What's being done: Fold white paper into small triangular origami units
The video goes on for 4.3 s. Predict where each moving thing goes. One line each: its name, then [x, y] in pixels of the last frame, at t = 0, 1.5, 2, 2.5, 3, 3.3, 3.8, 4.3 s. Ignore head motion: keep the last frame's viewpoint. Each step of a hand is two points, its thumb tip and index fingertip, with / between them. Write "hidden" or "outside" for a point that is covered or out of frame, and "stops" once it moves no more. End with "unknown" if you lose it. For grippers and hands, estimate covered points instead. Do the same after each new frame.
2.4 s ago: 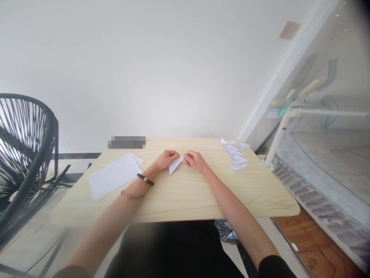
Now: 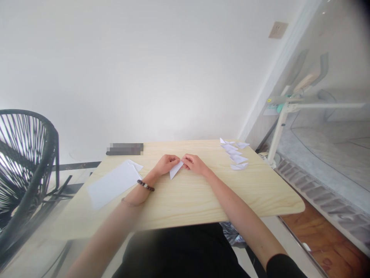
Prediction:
folded white origami paper: [176, 168] [177, 168] [182, 154] [182, 154] [182, 153] [182, 154] [182, 155] [182, 152]
right hand: [183, 160]/[184, 165] [185, 161]/[185, 165] [191, 153]/[190, 157] [190, 152]/[188, 155] [190, 152]/[188, 155] [190, 152]/[188, 155] [189, 153]/[189, 159] [191, 151]/[189, 158]

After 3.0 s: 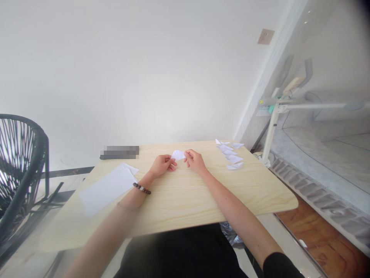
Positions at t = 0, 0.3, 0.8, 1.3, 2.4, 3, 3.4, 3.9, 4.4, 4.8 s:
folded white origami paper: [178, 155] [178, 156] [178, 157] [178, 154] [177, 160] [175, 164] [175, 164] [178, 157] [177, 158] [176, 161]
right hand: [186, 153]/[184, 156] [186, 153]/[184, 157] [185, 155]/[185, 160] [187, 152]/[185, 160] [183, 156]/[183, 162] [181, 159]/[181, 164] [180, 160]/[181, 165] [185, 154]/[183, 159] [182, 157]/[182, 163] [181, 159]/[182, 165]

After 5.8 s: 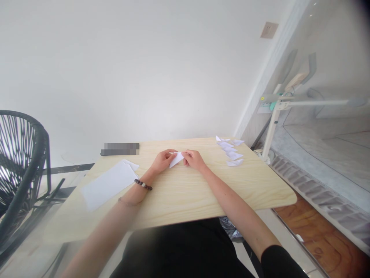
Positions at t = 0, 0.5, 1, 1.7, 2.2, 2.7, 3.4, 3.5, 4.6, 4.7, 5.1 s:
right hand: [183, 153]/[185, 161] [182, 157]/[181, 158] [182, 157]/[181, 159] [182, 157]/[182, 159] [182, 158]/[181, 160] [184, 161]/[183, 162] [179, 160]/[181, 161] [178, 160]/[182, 161] [180, 154]/[182, 158] [179, 155]/[180, 158] [178, 157]/[180, 160]

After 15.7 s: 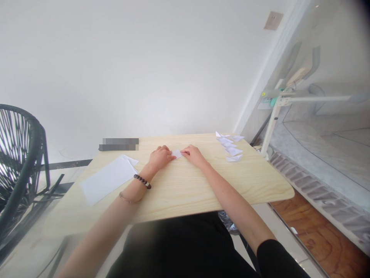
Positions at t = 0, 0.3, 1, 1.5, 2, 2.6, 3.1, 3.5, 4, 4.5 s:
left hand: [176, 157]/[173, 156] [175, 157]/[173, 155] [177, 157]/[179, 158] [177, 159]/[179, 156] [177, 161]/[179, 155] [177, 157]/[178, 156] [174, 152]/[175, 147] [176, 153]/[176, 150] [174, 150]/[175, 150] [175, 149]/[173, 150]

